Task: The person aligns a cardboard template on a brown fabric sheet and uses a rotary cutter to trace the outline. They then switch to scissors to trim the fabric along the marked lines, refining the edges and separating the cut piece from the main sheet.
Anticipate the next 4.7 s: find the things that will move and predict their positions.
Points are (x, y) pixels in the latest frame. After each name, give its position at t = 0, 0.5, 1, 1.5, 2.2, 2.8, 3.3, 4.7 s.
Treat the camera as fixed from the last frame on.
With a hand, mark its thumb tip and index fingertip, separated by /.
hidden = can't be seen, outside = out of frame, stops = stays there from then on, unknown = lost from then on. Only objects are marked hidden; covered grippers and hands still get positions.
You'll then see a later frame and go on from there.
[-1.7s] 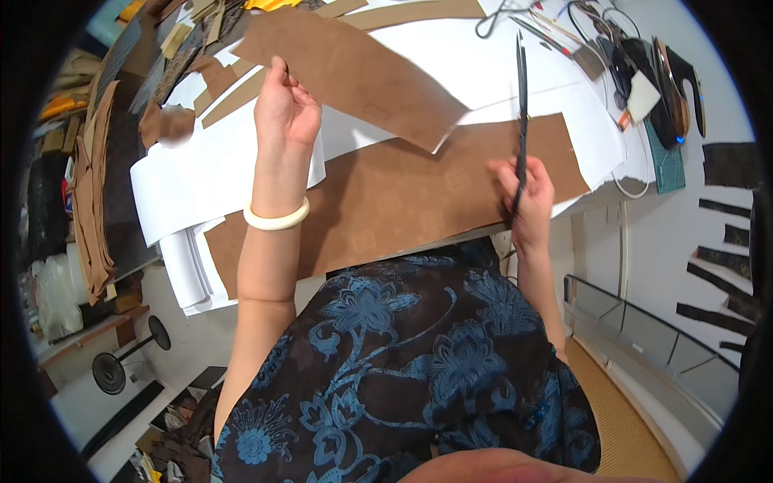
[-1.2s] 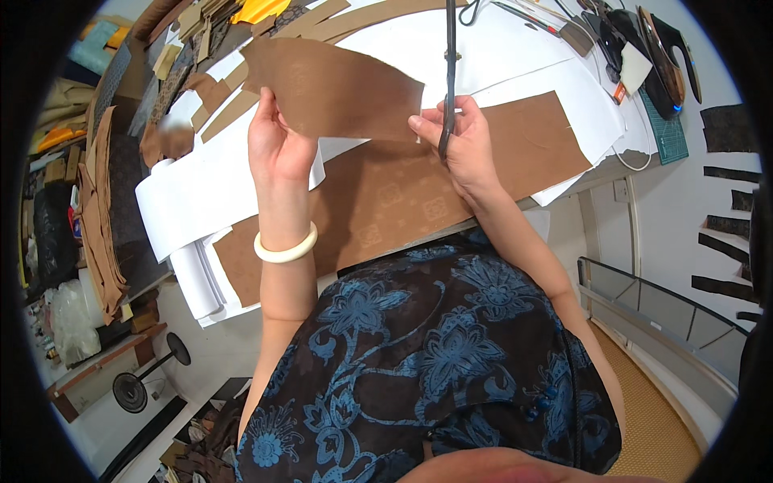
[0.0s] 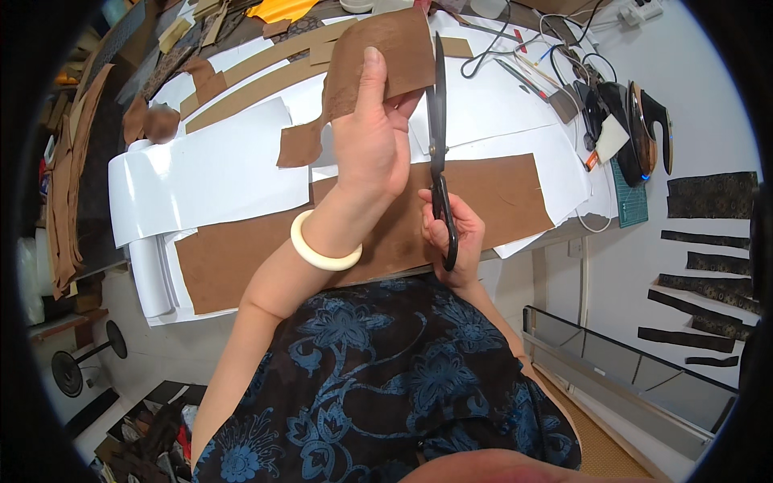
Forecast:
large black scissors: (437, 151) (444, 151) (449, 150) (452, 151) (457, 152) (470, 160) (474, 162) (611, 244)
small brown fabric piece with white backing: (360, 70) (368, 67) (371, 67) (369, 68) (374, 63) (397, 67) (405, 68) (405, 46)
left hand: (367, 53)/(378, 42) (377, 51)/(391, 38) (381, 49)/(400, 38) (384, 45)/(399, 36) (396, 40)/(408, 34) (420, 49)/(433, 39) (430, 51)/(442, 39) (430, 55)/(431, 38)
right hand: (418, 223)/(420, 192) (420, 219)/(422, 189) (421, 220)/(421, 190) (423, 226)/(427, 194) (429, 226)/(434, 196) (441, 231)/(442, 199) (442, 232)/(447, 202) (563, 266)/(573, 258)

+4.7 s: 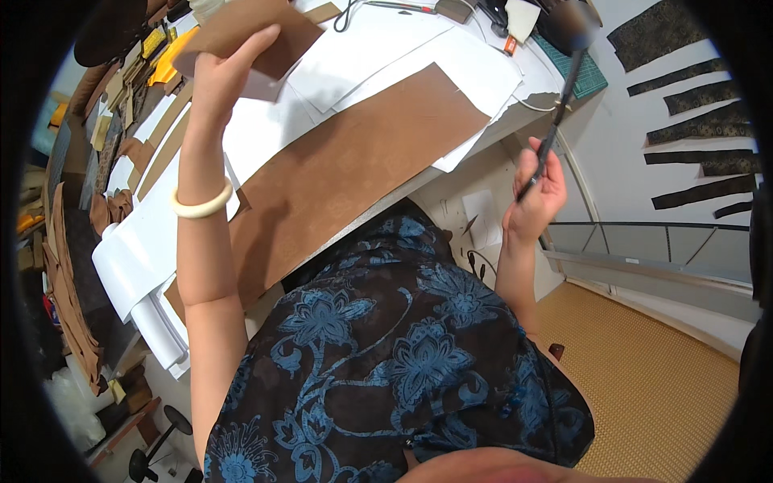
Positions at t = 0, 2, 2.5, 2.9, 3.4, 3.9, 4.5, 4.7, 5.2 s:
large black scissors: (562, 109) (374, 23) (414, 11) (313, 102) (363, 63) (507, 36) (380, 6) (301, 51) (338, 41)
small brown fabric piece with white backing: (248, 36) (203, 116) (203, 116) (203, 116) (203, 116) (203, 116) (203, 116) (203, 116) hidden
large brown fabric piece with white backing: (332, 171) (280, 192) (222, 195) (266, 174) (294, 174) (352, 227) (188, 152) (200, 156) (241, 151)
left hand: (269, 30)/(269, 17) (233, 270)/(218, 268) (170, 299)/(162, 283) (310, 223)/(297, 200) (349, 271)/(338, 221) (311, 169)/(303, 174) (98, 187)/(101, 176) (202, 195)/(227, 177) (300, 145)/(327, 134)
right hand: (520, 153)/(530, 142) (396, 77)/(402, 61) (406, 80)/(417, 65) (328, 179)/(335, 159) (375, 161)/(373, 126) (519, 184)/(471, 103) (384, 82)/(382, 58) (309, 109)/(324, 90) (337, 66)/(348, 68)

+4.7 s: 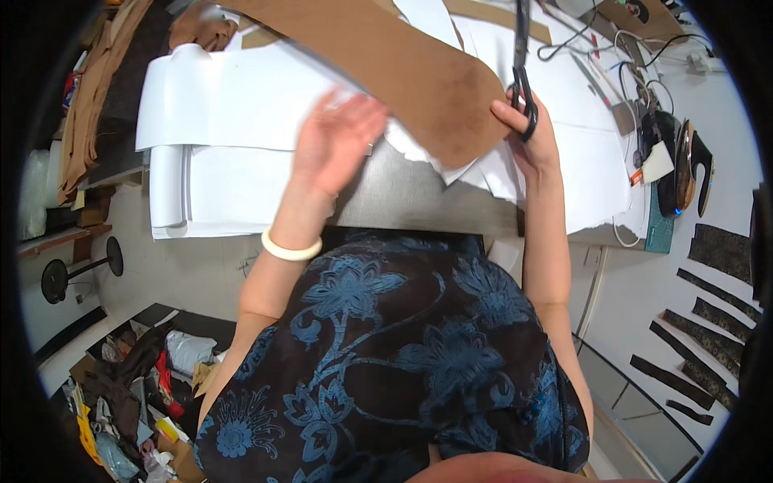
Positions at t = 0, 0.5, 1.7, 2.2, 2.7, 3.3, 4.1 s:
large black scissors: (521, 54) (558, 80) (517, 218) stops
large brown fabric piece with white backing: (368, 54) (414, 86) (437, 116) (438, 119) (438, 120) (442, 118) (446, 121)
left hand: (333, 87)/(366, 90) (459, 123)/(480, 131) (450, 138)/(464, 135) (456, 137)/(468, 136) (454, 139)/(466, 136) (447, 129)/(467, 130) (455, 134)/(473, 133)
right hand: (490, 103)/(507, 96) (544, 97)/(544, 103) (548, 271)/(536, 253) (546, 269)/(535, 251) stops

